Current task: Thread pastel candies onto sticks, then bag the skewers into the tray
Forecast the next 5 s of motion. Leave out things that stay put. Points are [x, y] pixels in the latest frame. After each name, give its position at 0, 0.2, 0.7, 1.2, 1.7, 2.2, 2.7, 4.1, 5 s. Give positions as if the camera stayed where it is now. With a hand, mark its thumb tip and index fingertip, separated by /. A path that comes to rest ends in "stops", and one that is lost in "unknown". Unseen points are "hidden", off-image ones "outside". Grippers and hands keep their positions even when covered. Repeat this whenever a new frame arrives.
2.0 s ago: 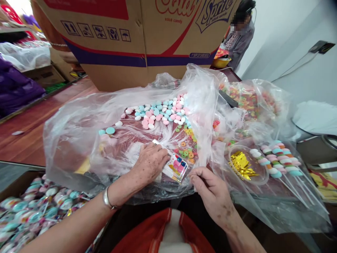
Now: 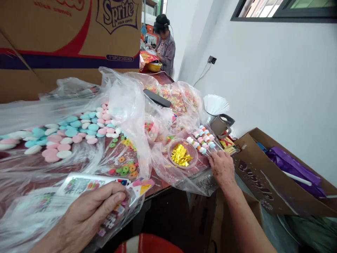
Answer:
clear printed candy wrapper: [117, 209] [118, 215] [104, 217] [87, 226] [88, 225] [85, 229] [86, 227] [86, 245] outside
white-tipped pastel candy skewer: [198, 146] [205, 146] [170, 167] [156, 174] [155, 172] [144, 192] [138, 195] [125, 205] [114, 233]
left hand: [127, 194]/[128, 201] [124, 193]/[121, 208] [117, 194]/[118, 211] [103, 200]/[102, 224] [105, 202]/[99, 223] [106, 206]/[98, 225] [103, 210]/[94, 227] [119, 230]/[117, 227] [140, 240]/[133, 227]
right hand: [211, 156]/[211, 160] [219, 155]/[217, 159] [200, 166]/[194, 166] [190, 167]/[183, 167] [189, 166]/[181, 166] [184, 171]/[176, 174] [177, 173]/[173, 176] [166, 176]/[161, 179] [148, 195]/[150, 199]

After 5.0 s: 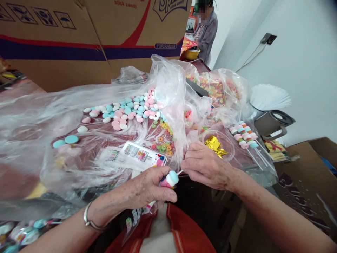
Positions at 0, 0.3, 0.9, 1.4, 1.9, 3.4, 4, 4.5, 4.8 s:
clear printed candy wrapper: [147, 202] [148, 204] [147, 200] [148, 201] [147, 191] [154, 171] [149, 190] [148, 188] [145, 189]
white-tipped pastel candy skewer: [161, 187] [160, 189] [155, 189] [152, 197] [149, 188] [155, 168] [150, 187] [149, 186] [147, 188]
left hand: [179, 200]/[171, 190] [180, 198]/[172, 185] [165, 204]/[166, 190] [172, 188]/[173, 185] [161, 156]/[162, 169] [167, 162]/[163, 161] [164, 164]/[161, 171] [165, 172]/[165, 186] [168, 167]/[161, 184]
right hand: [185, 169]/[186, 173] [182, 169]/[185, 174] [179, 169]/[179, 171] [173, 176]/[179, 182] [174, 155]/[165, 144] [173, 151]/[174, 156] [164, 167]/[163, 153] [168, 161]/[164, 168] [172, 175]/[161, 165]

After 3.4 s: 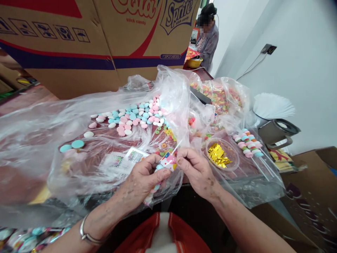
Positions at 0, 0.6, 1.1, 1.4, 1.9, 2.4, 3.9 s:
clear printed candy wrapper: [159, 179] [154, 198] [153, 197] [150, 198] [152, 186] [153, 176] [147, 170]
white-tipped pastel candy skewer: [161, 176] [156, 195] [154, 194] [152, 196] [153, 184] [154, 174] [148, 168]
left hand: [173, 169]/[168, 169] [170, 172]/[166, 179] [170, 181]/[171, 195] [173, 176]/[166, 193] [175, 184]/[180, 185] [167, 164]/[160, 169] [161, 155]/[152, 156]
right hand: [179, 158]/[180, 164] [170, 176]/[168, 160] [174, 169]/[169, 176] [178, 184]/[166, 173] [180, 182]/[187, 188] [223, 153]/[221, 153] [218, 148]/[211, 145]

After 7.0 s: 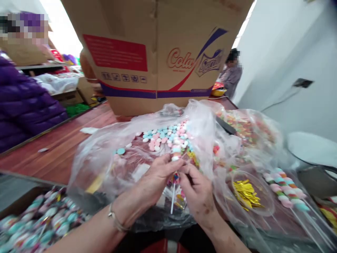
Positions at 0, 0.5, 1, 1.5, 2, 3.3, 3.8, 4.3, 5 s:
clear printed candy wrapper: [176, 160] [35, 179] hidden hidden hidden hidden hidden hidden hidden
white-tipped pastel candy skewer: [176, 162] [34, 183] hidden hidden hidden hidden hidden hidden hidden
clear printed candy wrapper: [164, 192] [164, 192] [164, 192] [172, 187] [171, 185] [182, 192] [175, 184] [172, 185] [169, 187]
pink-tipped pastel candy skewer: [289, 194] [289, 194] [289, 194] [289, 194] [289, 194] [289, 194] [289, 194] [313, 191] [218, 187]
left hand: [185, 160]/[184, 161] [53, 186]/[44, 179] [85, 187]/[90, 181] [173, 182]/[170, 183] [169, 179]/[168, 184] [189, 183]/[182, 191] [180, 180]/[179, 178] unknown

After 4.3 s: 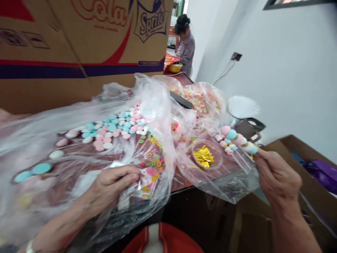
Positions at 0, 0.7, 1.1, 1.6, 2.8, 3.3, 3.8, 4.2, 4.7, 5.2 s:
clear printed candy wrapper: [129, 188] [122, 193] [124, 192] [123, 190] [125, 190] [124, 191] [124, 193] [126, 194] [122, 205] [121, 212]
pink-tipped pastel candy skewer: [241, 141] [177, 167] [176, 166] [176, 167] [175, 167] [171, 173] [168, 176] [164, 176] [156, 181] [150, 188]
right hand: [251, 157]/[247, 152] [205, 165]/[196, 163] [204, 165]/[196, 163] [205, 164]/[196, 163] [200, 165]/[195, 162] [197, 168]/[192, 166] [194, 168]/[187, 168] [189, 171]/[184, 172] [181, 172]/[176, 173] [176, 179]/[175, 183]

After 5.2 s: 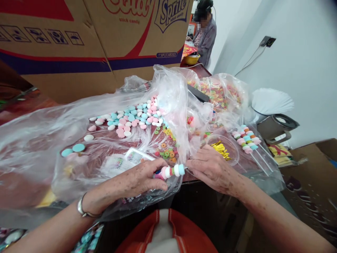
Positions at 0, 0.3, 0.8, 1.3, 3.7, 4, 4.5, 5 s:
clear printed candy wrapper: [141, 188] [142, 191] [137, 185] [136, 187] hidden [145, 181] stops
pink-tipped pastel candy skewer: [165, 173] [160, 173] [162, 168] [163, 171] [157, 174] [159, 172] [157, 176] [156, 176]
left hand: [168, 185]/[168, 176] [175, 186]/[175, 164] [156, 184]/[155, 176] [159, 188]/[159, 178] unknown
right hand: [190, 168]/[190, 172] [184, 167]/[184, 171] [191, 162]/[189, 168] [191, 161]/[194, 171] [177, 164]/[179, 168] [181, 160]/[185, 164] [180, 164]/[180, 165] [176, 167]/[180, 171]

